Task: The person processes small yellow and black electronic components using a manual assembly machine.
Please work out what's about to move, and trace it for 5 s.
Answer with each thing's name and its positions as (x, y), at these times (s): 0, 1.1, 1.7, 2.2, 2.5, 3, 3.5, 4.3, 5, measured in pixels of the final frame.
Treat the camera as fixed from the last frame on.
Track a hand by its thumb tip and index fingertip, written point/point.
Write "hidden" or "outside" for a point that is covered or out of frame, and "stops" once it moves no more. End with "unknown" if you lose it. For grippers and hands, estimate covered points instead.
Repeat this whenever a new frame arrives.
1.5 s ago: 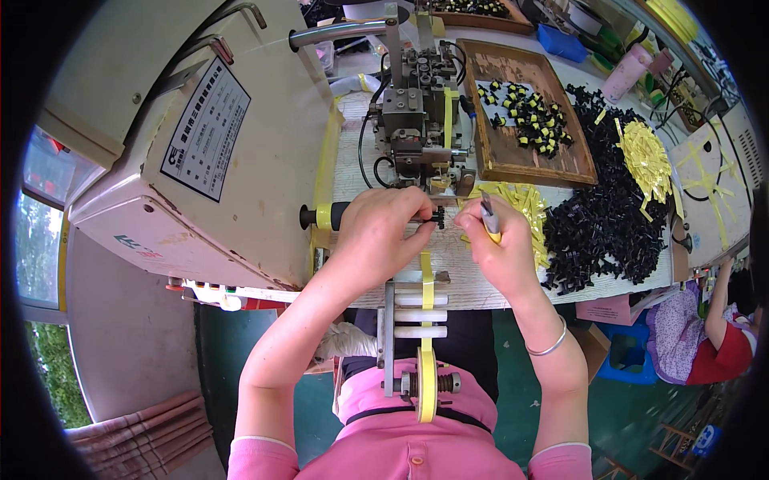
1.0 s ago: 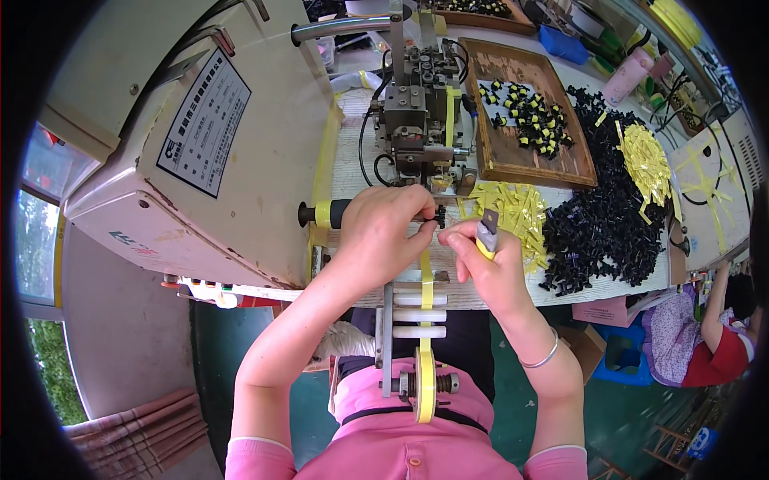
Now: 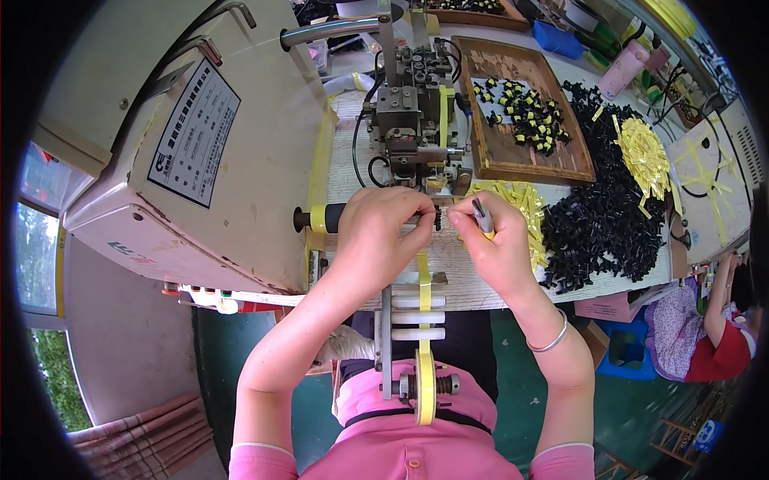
yellow-handled utility knife: (483, 218) (478, 214) (464, 258) (462, 253) (502, 237) (496, 263) (471, 268) (457, 236) (459, 191)
long yellow tape from roll: (424, 283) (424, 283) (424, 283) (424, 283) (424, 283) (432, 278) (439, 282) (433, 271) (432, 265)
left hand: (424, 219)/(421, 213) (426, 214)/(421, 210) (425, 218)/(421, 212) (413, 218)/(395, 227) (396, 263)/(382, 278) (431, 265)/(427, 265) (415, 227)/(413, 209) (419, 240)/(420, 231) unknown
right hand: (452, 215)/(457, 217) (458, 219)/(468, 203) (452, 229)/(444, 252) (451, 227)/(443, 248) (474, 235)/(470, 245) (458, 261)/(457, 250) (457, 255)/(461, 248) (439, 233)/(441, 224) (429, 207)/(432, 211)

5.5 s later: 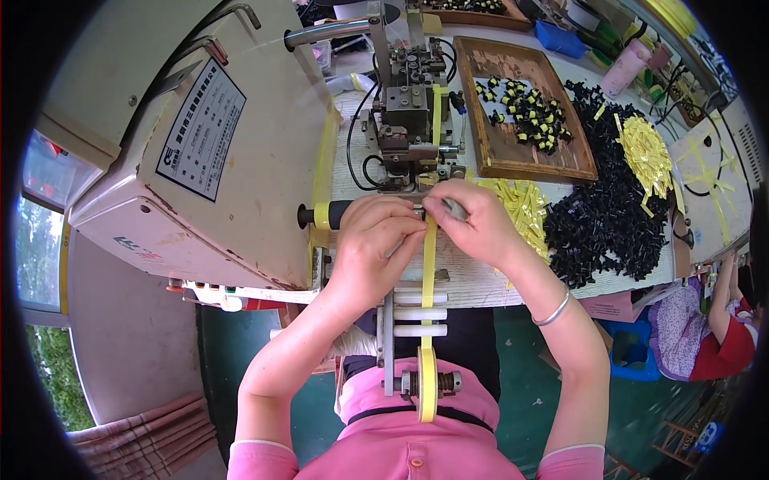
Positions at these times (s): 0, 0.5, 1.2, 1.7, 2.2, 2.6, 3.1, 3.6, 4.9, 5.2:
yellow-handled utility knife: (454, 209) (454, 219) (487, 202) (481, 202) (476, 219) (486, 219) (474, 245) (451, 267) (539, 200) (516, 203)
left hand: (416, 234)/(413, 227) (417, 231)/(415, 222) (424, 218)/(422, 212) (424, 218)/(422, 210) (421, 223)/(423, 214) (422, 224)/(423, 215) (425, 220)/(426, 217) (424, 218)/(422, 216) (409, 214)/(410, 203) (400, 225)/(404, 216)
right hand: (426, 209)/(429, 204) (427, 220)/(432, 218) (450, 205)/(450, 209) (449, 209)/(450, 212) (446, 216)/(449, 219) (451, 221)/(455, 225) (462, 237)/(455, 243) (444, 241)/(434, 265) (505, 208)/(505, 208) (518, 212)/(520, 203)

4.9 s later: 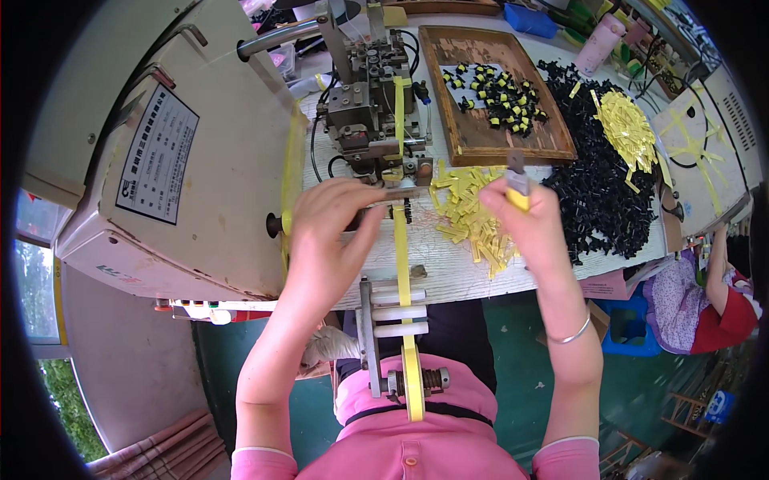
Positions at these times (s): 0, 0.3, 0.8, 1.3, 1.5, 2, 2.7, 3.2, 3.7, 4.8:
yellow-handled utility knife: (517, 185) (496, 188) (516, 194) (505, 207) (481, 226) (467, 234) (449, 237) (434, 231) (443, 234) (451, 220)
short yellow tape strip: hidden hidden hidden (476, 257) (462, 255) (425, 249) (417, 243) hidden hidden hidden
left hand: (379, 210)/(380, 199) (371, 222)/(374, 213) (381, 233)/(382, 222) (439, 241)/(450, 214) (432, 250)/(444, 236) (410, 232)/(419, 222) (377, 222)/(388, 199) (382, 224)/(393, 201) (393, 209)/(393, 199) unknown
right hand: (482, 195)/(482, 195) (498, 198)/(500, 189) (513, 200)/(514, 191) (476, 229)/(470, 228) (454, 244)/(441, 245) (434, 242)/(436, 236) (420, 246)/(417, 247) (405, 235)/(401, 237) (414, 241)/(407, 236) (424, 218)/(426, 221)

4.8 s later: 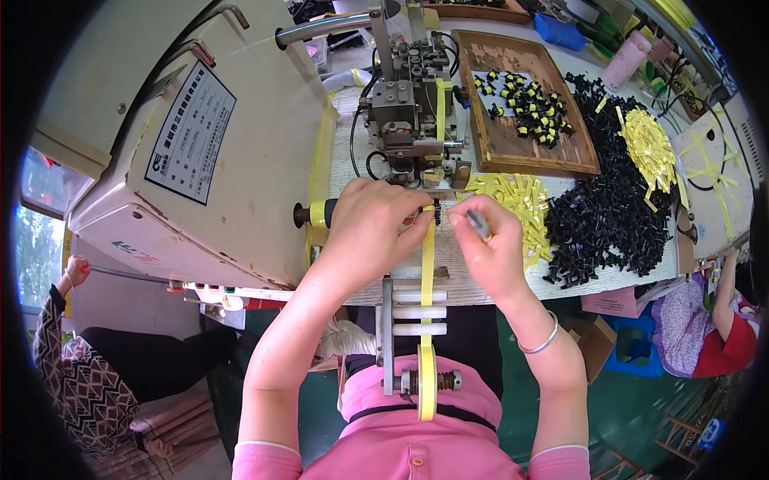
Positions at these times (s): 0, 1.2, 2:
yellow-handled utility knife: (478, 224) (452, 270) (484, 251)
right hand: (453, 220)/(453, 223) (445, 257)/(445, 270) (478, 253)/(464, 250)

